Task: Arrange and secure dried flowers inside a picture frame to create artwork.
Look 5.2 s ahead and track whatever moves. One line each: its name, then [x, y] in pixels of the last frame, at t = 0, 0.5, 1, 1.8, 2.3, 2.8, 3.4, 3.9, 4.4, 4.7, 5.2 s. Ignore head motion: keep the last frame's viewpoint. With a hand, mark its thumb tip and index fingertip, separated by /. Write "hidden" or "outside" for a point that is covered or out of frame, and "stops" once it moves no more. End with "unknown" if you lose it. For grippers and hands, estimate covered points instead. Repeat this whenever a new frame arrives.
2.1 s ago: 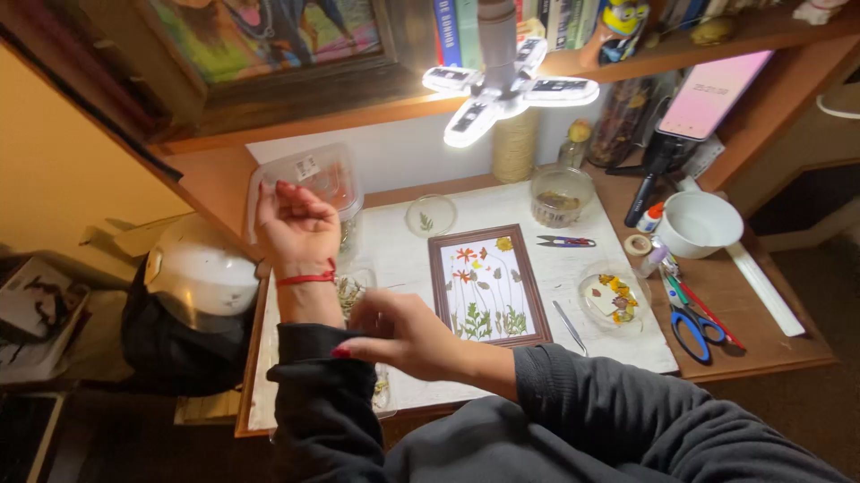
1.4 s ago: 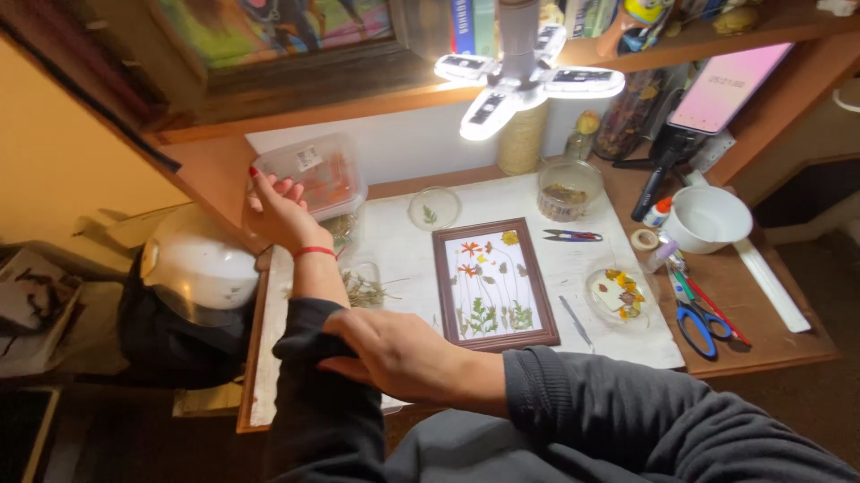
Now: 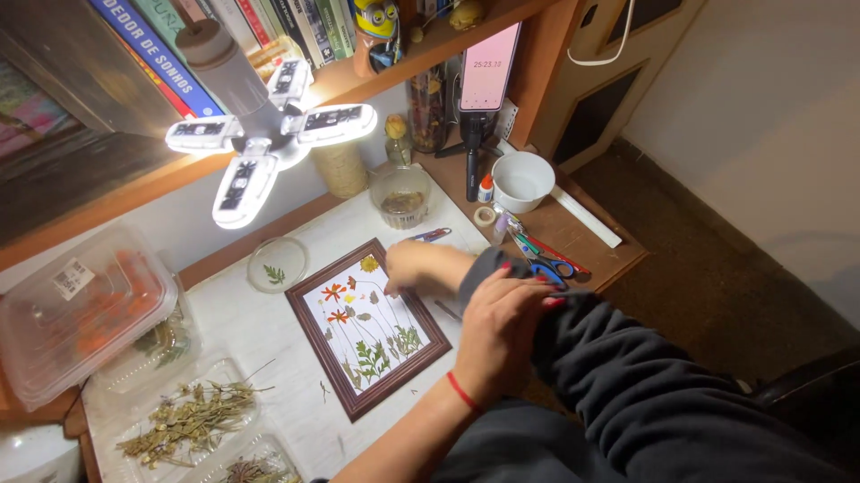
small white tape roll: [485, 216] [485, 216] [476, 225] [452, 215] [397, 379] [381, 401] [339, 472] [332, 462] [354, 433] [384, 412] [386, 407]
tiny green stem scrap: [322, 390] [322, 390] [322, 390] [322, 390] [322, 390] [322, 390] [313, 412] [309, 410] stops
left hand: [554, 313]/[556, 298] [546, 391]/[560, 388] [382, 454]/[384, 441] [356, 438]/[358, 427] [398, 402]/[393, 370] [405, 412]/[396, 387] [373, 480]/[359, 447] [364, 470]/[349, 438] [389, 448]/[378, 420] [412, 431]/[404, 401] [414, 426]/[402, 394]
right hand: [409, 298]/[405, 297] [470, 197]/[476, 193] [492, 226]/[486, 211] [470, 230]/[475, 221] [428, 397]/[426, 387] [421, 403]/[391, 390] [314, 403]/[313, 394] [290, 408]/[293, 403] [388, 426]/[371, 412] [413, 418]/[405, 410] [414, 415]/[404, 404]

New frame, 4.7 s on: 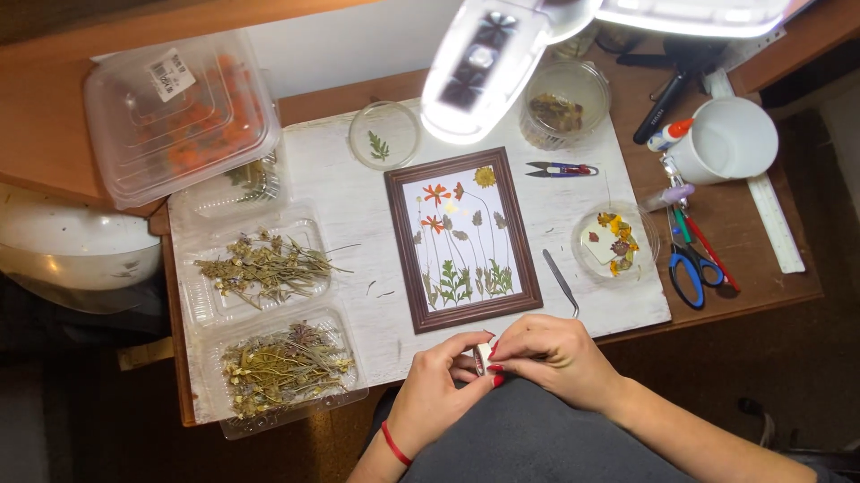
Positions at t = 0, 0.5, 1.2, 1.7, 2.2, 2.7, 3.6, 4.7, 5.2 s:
small white tape roll: [484, 358] [486, 354] [484, 355] [494, 354] [502, 358] [474, 347] [487, 337] [470, 348] [471, 352]
blue-handled scissors: [687, 262] [687, 262] [687, 262] [687, 262] [687, 262] [687, 248] [761, 281] [578, 319] [573, 331]
left hand: [493, 376]/[491, 340] [497, 373]/[490, 331] [492, 373]/[486, 331] [499, 368]/[498, 331] [489, 370]/[491, 340] [476, 354]/[477, 330] [491, 346]/[490, 325] [472, 362]/[472, 337] [476, 367]/[477, 340]
right hand: [501, 366]/[496, 355] [503, 364]/[498, 349] [502, 362]/[504, 349] [512, 359]/[522, 348] [536, 343]/[544, 334] [706, 270]/[729, 246] [777, 299]/[762, 273] [589, 367]/[568, 310] [590, 360]/[556, 317]

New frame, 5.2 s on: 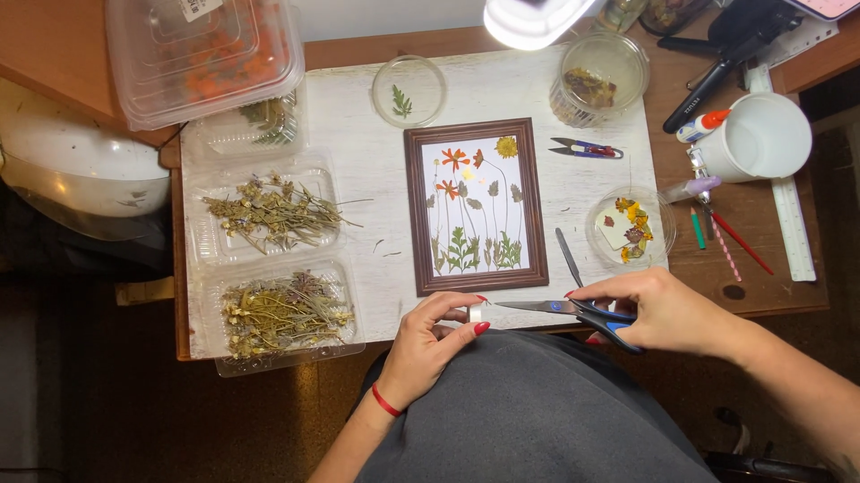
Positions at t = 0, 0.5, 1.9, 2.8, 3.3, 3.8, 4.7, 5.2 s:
small white tape roll: [476, 314] [481, 316] [485, 321] [482, 318] [477, 308] [399, 260] [392, 263] [389, 264]
blue-handled scissors: [578, 310] [581, 305] [559, 312] [559, 314] [560, 309] [617, 172] [496, 85] [487, 80]
left hand: [480, 329]/[483, 304] [486, 330]/[489, 304] [489, 334]/[495, 308] [488, 330]/[493, 306] [480, 325]/[482, 285] [404, 274]/[396, 235] [402, 257]/[425, 236] [401, 273]/[434, 253]
right hand: [594, 338]/[566, 292] [608, 338]/[575, 293] [579, 356]/[548, 300] [573, 356]/[543, 302] [579, 361]/[547, 305] [615, 212]/[616, 169] [517, 98]/[514, 89] [514, 90]/[509, 73]

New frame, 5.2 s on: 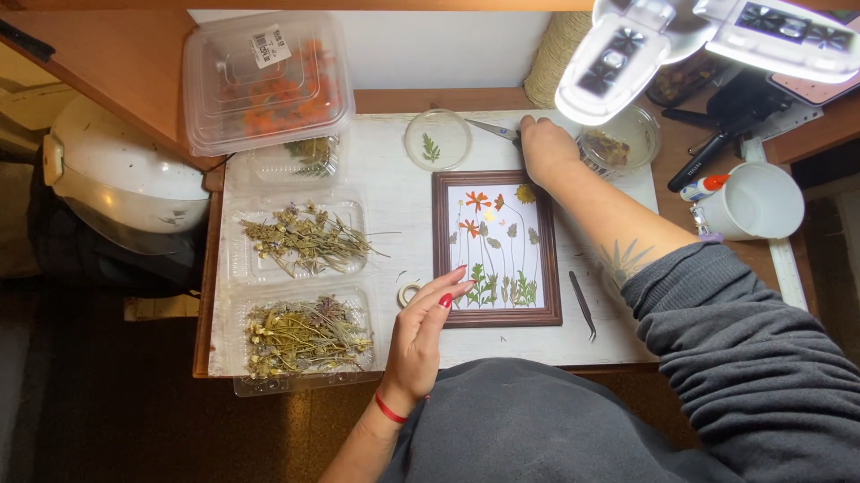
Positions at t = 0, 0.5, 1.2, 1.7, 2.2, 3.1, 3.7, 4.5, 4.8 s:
small piece of tape: hidden [486, 268] [498, 281] [500, 283] [509, 282] [499, 285] [505, 307] [516, 336] [518, 342]
left hand: [441, 297]/[470, 282] [475, 297]/[482, 264] [487, 302]/[496, 270] [493, 299]/[500, 270] [495, 298]/[505, 272] [486, 298]/[496, 283] [497, 312]/[513, 315] [509, 336]/[523, 340] [511, 340]/[524, 349]
right hand: [536, 146]/[533, 131] [509, 273]/[491, 276] [518, 287]/[498, 288] [520, 288]/[499, 286] [523, 291]/[543, 260] [518, 293]/[522, 242] [524, 319]/[520, 285] [534, 346]/[538, 319] [538, 354]/[544, 326]

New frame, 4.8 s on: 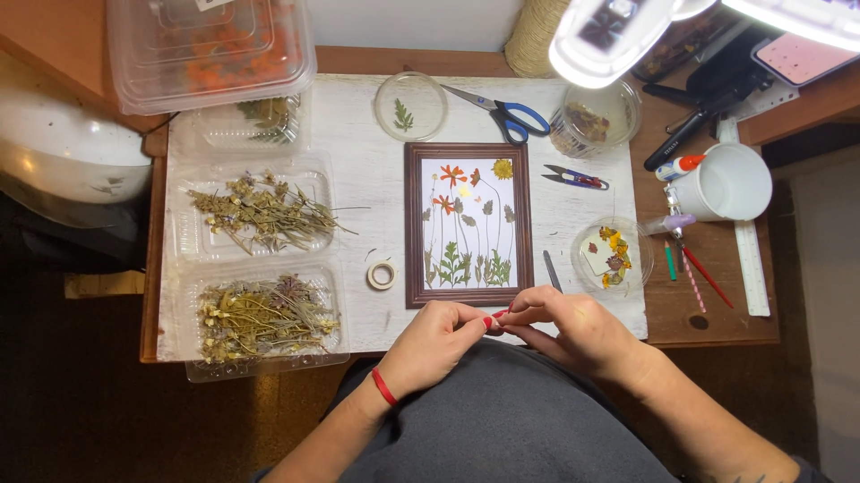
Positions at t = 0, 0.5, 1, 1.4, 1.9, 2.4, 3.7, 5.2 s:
right hand: [513, 335]/[521, 306] [513, 334]/[521, 306] [515, 334]/[521, 311] [517, 333]/[529, 315] [515, 334]/[530, 319] stops

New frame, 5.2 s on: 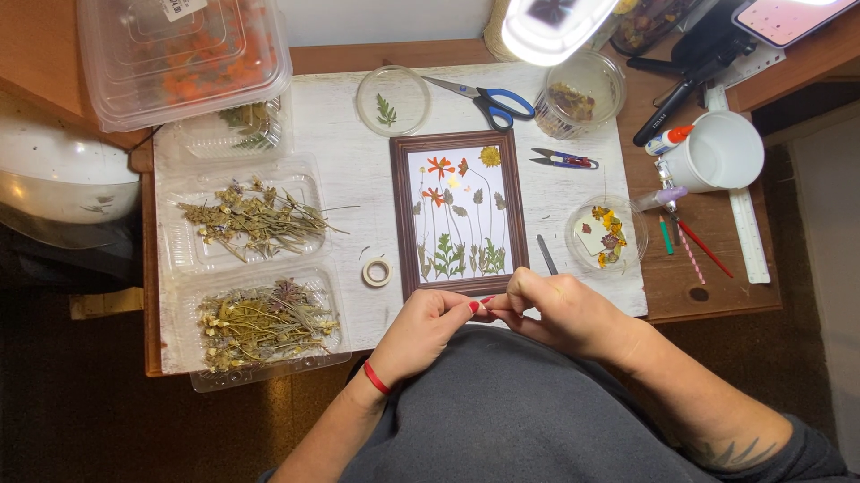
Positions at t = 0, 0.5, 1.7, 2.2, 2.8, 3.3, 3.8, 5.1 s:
metal tweezers: [547, 255] [547, 255] [562, 261] [559, 260] [549, 262] [578, 246] [564, 137] [503, 136]
small piece of tape: [481, 309] [484, 310] [480, 279] hidden hidden hidden hidden [456, 178]
left hand: [474, 305]/[485, 314] [475, 310]/[489, 316] [467, 284]/[480, 267] [462, 263]/[487, 265] [463, 237]/[459, 209] [462, 216]/[459, 191] [481, 194]/[471, 161] [468, 180]/[453, 149]
right hand: [506, 321]/[525, 307] [505, 314]/[533, 299] [567, 277]/[574, 265] [561, 282]/[571, 278] [555, 280]/[565, 278] [591, 263]/[598, 259] [561, 169]/[562, 142] [507, 133]/[517, 131]

